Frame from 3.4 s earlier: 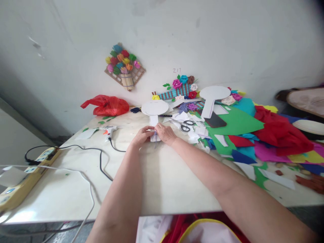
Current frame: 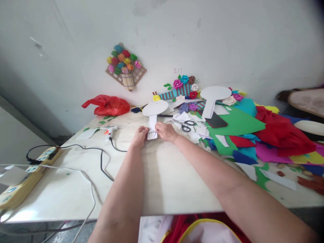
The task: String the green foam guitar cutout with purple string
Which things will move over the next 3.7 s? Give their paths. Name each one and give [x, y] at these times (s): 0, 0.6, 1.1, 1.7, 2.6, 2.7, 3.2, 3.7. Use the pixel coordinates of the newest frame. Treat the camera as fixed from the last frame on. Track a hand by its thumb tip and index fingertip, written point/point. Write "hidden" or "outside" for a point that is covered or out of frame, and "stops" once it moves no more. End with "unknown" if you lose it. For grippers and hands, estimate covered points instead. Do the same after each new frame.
green and white foam guitar cutout with purple string: [153, 116] [153, 116] [155, 117] [142, 106] [147, 116] [149, 116] [156, 117] [159, 119]
left hand: [150, 128]/[147, 130] [150, 128]/[147, 130] [153, 130]/[153, 130] [149, 118]/[152, 123] [142, 122]/[153, 125] [143, 122]/[154, 125] [149, 122]/[159, 126] [153, 124]/[161, 128]
right hand: [157, 130]/[155, 131] [154, 128]/[156, 133] [157, 125]/[158, 130] [151, 131]/[153, 130] [156, 123]/[157, 124] [158, 120]/[159, 122] [162, 117]/[161, 122] [170, 113]/[170, 117]

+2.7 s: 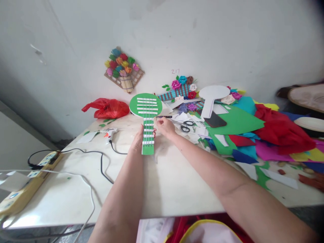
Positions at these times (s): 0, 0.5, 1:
green and white foam guitar cutout with purple string: [148, 118] [154, 119] [158, 120]
left hand: [142, 124]/[153, 127] [147, 124]/[158, 128] [151, 126]/[160, 130]
right hand: [156, 122]/[158, 124] [161, 119]/[159, 123] [168, 114]/[168, 118]

